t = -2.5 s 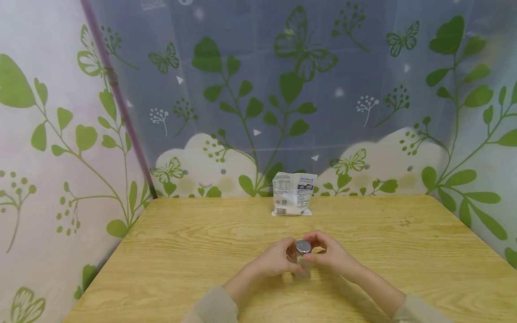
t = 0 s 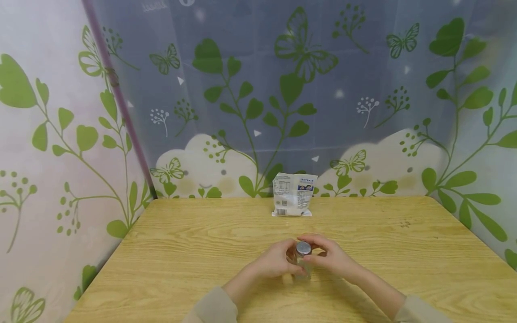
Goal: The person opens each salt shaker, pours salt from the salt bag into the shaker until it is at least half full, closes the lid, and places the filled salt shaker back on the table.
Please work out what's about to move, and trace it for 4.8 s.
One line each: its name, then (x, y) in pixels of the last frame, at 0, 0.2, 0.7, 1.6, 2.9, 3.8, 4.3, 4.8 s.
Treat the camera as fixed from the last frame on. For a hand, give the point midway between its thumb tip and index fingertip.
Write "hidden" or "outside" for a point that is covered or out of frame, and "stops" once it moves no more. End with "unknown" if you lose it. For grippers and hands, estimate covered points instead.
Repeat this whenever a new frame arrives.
round metal shaker lid: (304, 248) (304, 248) (304, 247) (304, 248) (303, 247) (303, 248) (304, 245) (313, 240)

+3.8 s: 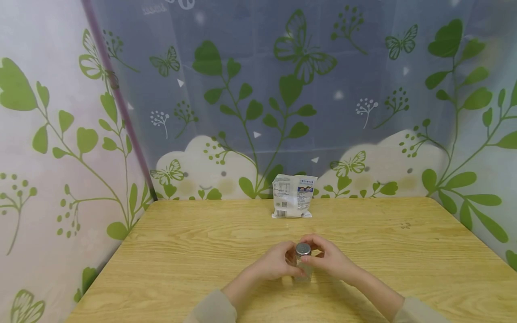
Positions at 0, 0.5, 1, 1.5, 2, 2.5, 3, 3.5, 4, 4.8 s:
round metal shaker lid: (303, 249) (304, 247) (312, 242) (324, 242) (327, 251) (331, 264) (328, 271) (327, 271) stops
left hand: (301, 260) (301, 261) (301, 261) (301, 260) (301, 261) (301, 261) (301, 261) (301, 260) (301, 260) (293, 242)
right hand: (297, 246) (298, 244) (305, 239) (318, 240) (321, 248) (324, 262) (320, 271) (319, 270) (318, 267) (321, 265)

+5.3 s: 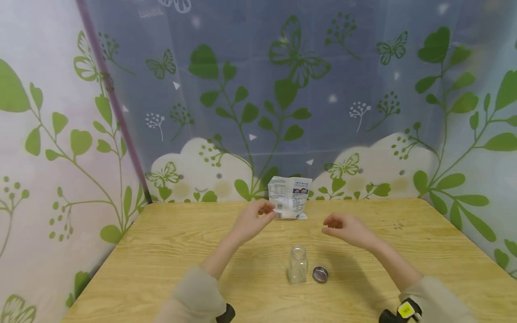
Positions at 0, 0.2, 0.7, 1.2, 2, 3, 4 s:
white printed salt bag: (288, 198) (288, 198) (288, 198) (288, 198) (289, 201) (291, 207) (300, 207)
left hand: (275, 209) (269, 198) (267, 180) (278, 180) (284, 187) (283, 190) (294, 180)
right hand: (320, 224) (321, 213) (322, 194) (311, 195) (304, 199) (296, 213) (299, 215)

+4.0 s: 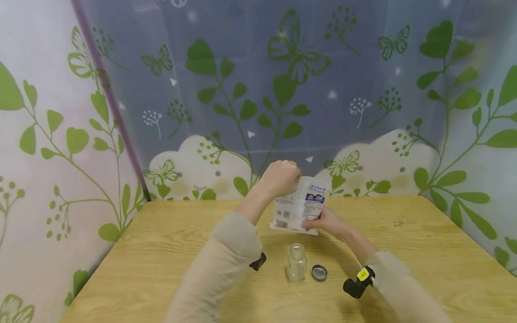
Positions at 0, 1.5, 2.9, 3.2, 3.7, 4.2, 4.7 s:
white printed salt bag: (299, 205) (324, 210) (335, 237) (335, 237) (333, 236) stops
left hand: (293, 178) (298, 187) (299, 219) (298, 222) (296, 224) (294, 226) (292, 229)
right hand: (299, 213) (335, 210) (348, 228) (348, 227) (346, 225) stops

